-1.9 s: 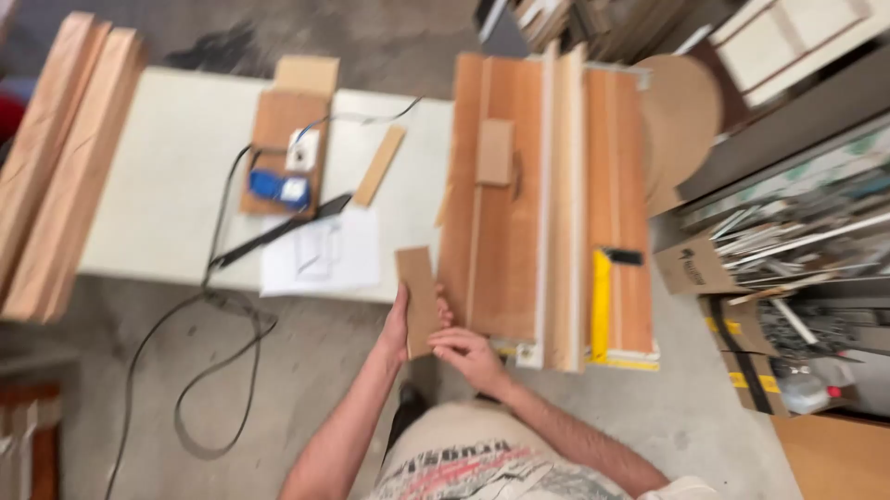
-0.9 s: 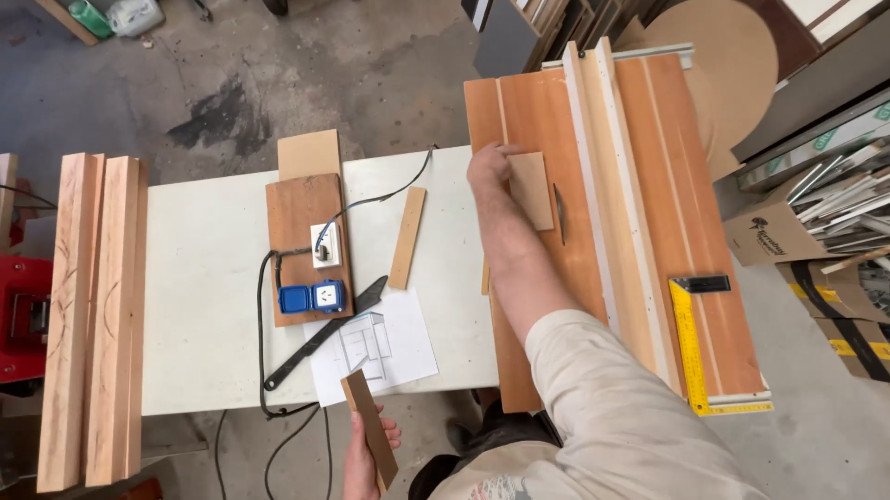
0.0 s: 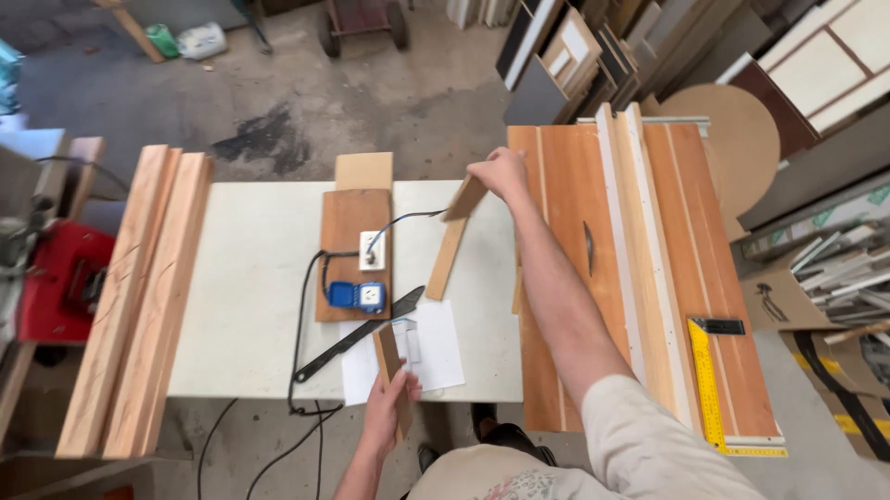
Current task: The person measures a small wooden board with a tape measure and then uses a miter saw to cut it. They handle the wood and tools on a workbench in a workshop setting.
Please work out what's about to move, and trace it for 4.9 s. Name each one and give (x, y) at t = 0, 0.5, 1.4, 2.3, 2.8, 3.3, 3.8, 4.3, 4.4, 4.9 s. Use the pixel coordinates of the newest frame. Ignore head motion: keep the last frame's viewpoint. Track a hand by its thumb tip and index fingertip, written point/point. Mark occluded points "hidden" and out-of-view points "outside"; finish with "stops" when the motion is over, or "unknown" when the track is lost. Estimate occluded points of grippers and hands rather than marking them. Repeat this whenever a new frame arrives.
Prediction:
narrow MDF board: (392, 378) (269, 387) (489, 395) (577, 389) (550, 434) (516, 460) outside outside outside outside
wider MDF board: (466, 196) (327, 360) (533, 397) (619, 385) (608, 380) (607, 370) (619, 366) hidden hidden hidden
left hand: (402, 370)/(405, 360) (305, 380)/(286, 353) (513, 411)/(498, 376) (593, 387)/(588, 385) (513, 416)/(578, 419) (480, 444)/(541, 440) outside outside outside outside
right hand: (481, 174)/(487, 171) (409, 357)/(395, 362) (563, 441)/(562, 415) (643, 425)/(645, 392) (621, 440)/(620, 401) (612, 437)/(620, 405) (521, 436)/(530, 397) outside outside outside

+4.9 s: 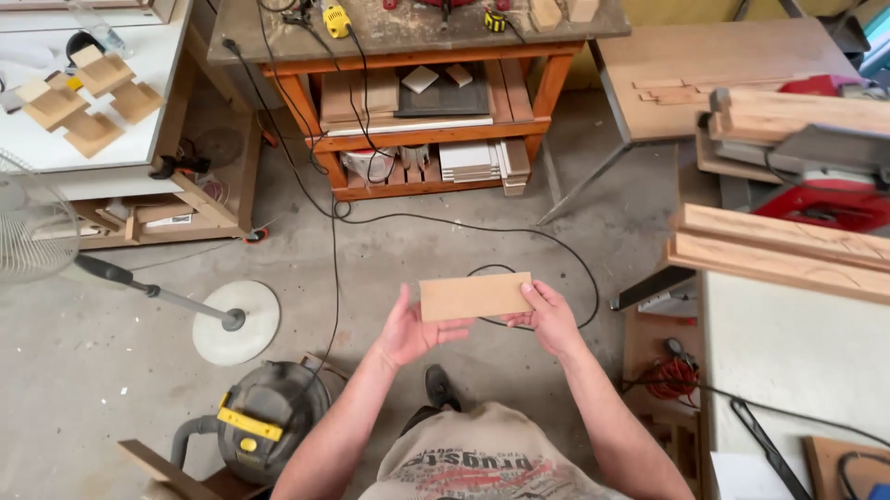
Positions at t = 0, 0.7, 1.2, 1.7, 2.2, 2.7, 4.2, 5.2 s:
narrow MDF board: (476, 296) (378, 133) (340, 79) (258, 77) (197, 60) (134, 33) (113, 45) (110, 45)
yellow and black tape measure: (495, 21) (495, 21) (503, 21) (329, 28) (240, 34) (182, 13) (149, 24) (148, 21)
left hand: (405, 280)/(455, 290) (346, 131)/(353, 128) (309, 78)/(320, 87) (226, 84)/(232, 84) (169, 77)/(167, 81) (117, 66)/(97, 38) (104, 72)/(94, 57) (83, 62)/(84, 61)
right hand: (523, 285)/(513, 287) (486, 71)/(485, 67) (500, 32)/(510, 14) (328, 26)/(322, 24) (238, 33)/(227, 46) (179, 9)/(168, 22) (144, 18)/(142, 28) (142, 16)/(141, 26)

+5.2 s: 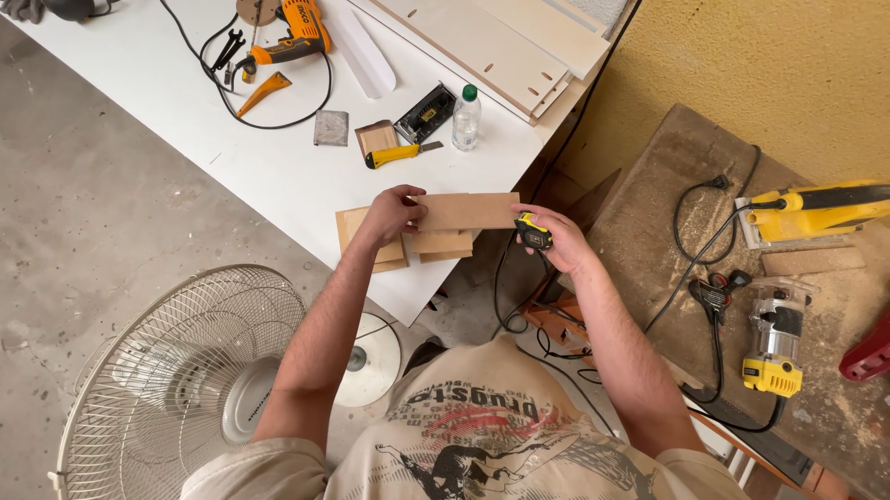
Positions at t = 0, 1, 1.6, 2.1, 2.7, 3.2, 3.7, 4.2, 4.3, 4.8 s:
right hand: (533, 220)/(517, 207) (533, 221)/(516, 207) (532, 223)/(515, 208) (530, 225)/(513, 208) (530, 226)/(514, 210) (529, 225)/(516, 209) (528, 226)/(516, 208) (526, 226)/(514, 209) (526, 227)/(514, 210) (543, 242)/(523, 216)

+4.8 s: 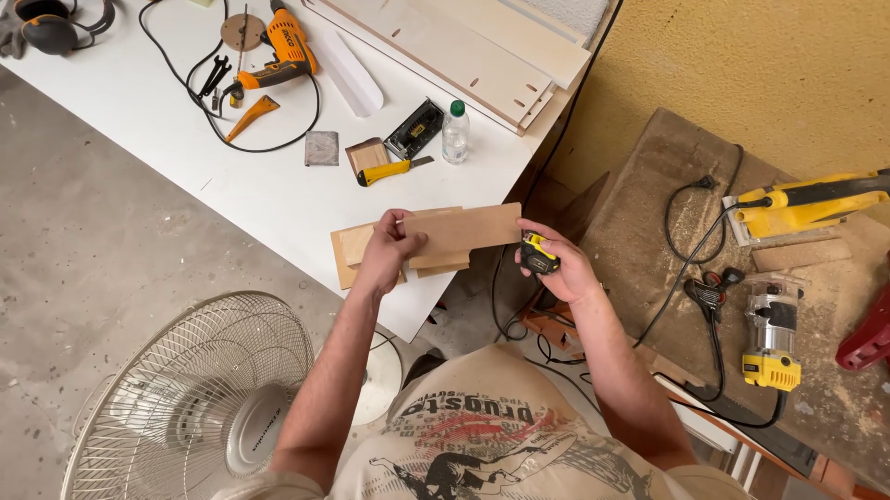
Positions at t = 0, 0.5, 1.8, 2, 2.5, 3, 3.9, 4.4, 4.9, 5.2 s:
narrow MDF board: (462, 229) (528, 293) outside outside outside outside outside outside hidden hidden
yellow and black tape measure: (540, 254) (580, 314) outside outside outside outside outside outside outside outside
left hand: (424, 237)/(416, 219) (503, 308)/(492, 299) outside outside outside outside outside outside outside outside
right hand: (542, 249)/(520, 224) (584, 309)/(569, 280) outside outside outside outside outside outside outside outside

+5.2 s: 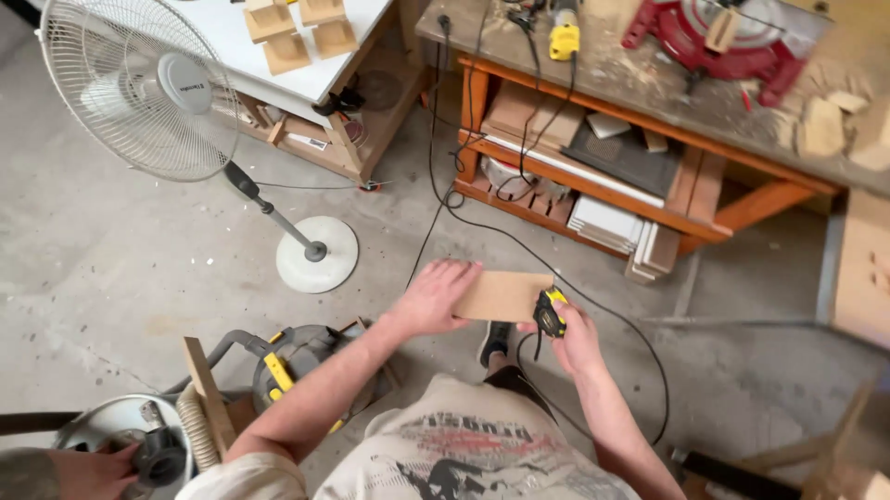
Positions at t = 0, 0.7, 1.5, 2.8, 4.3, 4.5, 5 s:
wider MDF board: (501, 296) (405, 70) outside outside outside outside outside
yellow and black tape measure: (551, 312) (454, 55) outside outside outside stops
left hand: (466, 321)/(481, 265) (382, 109)/(358, 51) outside outside outside outside outside
right hand: (550, 300)/(539, 295) (447, 38)/(437, 52) outside outside outside outside outside

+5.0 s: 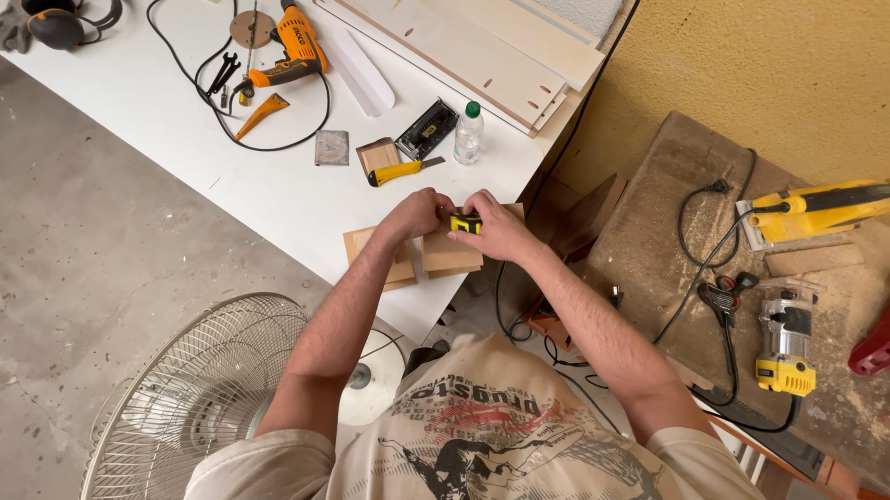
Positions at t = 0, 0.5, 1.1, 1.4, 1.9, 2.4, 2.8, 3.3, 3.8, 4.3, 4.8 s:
wider MDF board: (470, 233) (471, 230) (473, 229) (472, 230) (472, 231) (472, 231) (472, 230) (471, 230) (471, 231) (471, 212) (474, 215)
yellow and black tape measure: (466, 222) (509, 221) (522, 227) (524, 227) (548, 228) (548, 229) (547, 229) (547, 227) (545, 233) (537, 227) (557, 234)
left hand: (442, 227)/(450, 218) (436, 227)/(445, 221) (437, 228)/(452, 209) (438, 227)/(452, 208) (438, 227)/(452, 209) (439, 228)/(451, 210) (438, 227)/(449, 210) (439, 228)/(449, 211) (446, 216)/(450, 207) (451, 211)/(450, 199) (453, 212)/(451, 197)
right hand: (453, 236)/(468, 217) (493, 229)/(486, 214) (513, 229)/(502, 223) (516, 228)/(504, 222) (537, 233)/(528, 225) (537, 232)/(529, 223) (537, 232)/(529, 223) (537, 229)/(526, 223) (535, 235)/(523, 230) (528, 235)/(517, 229) (549, 239)/(538, 234)

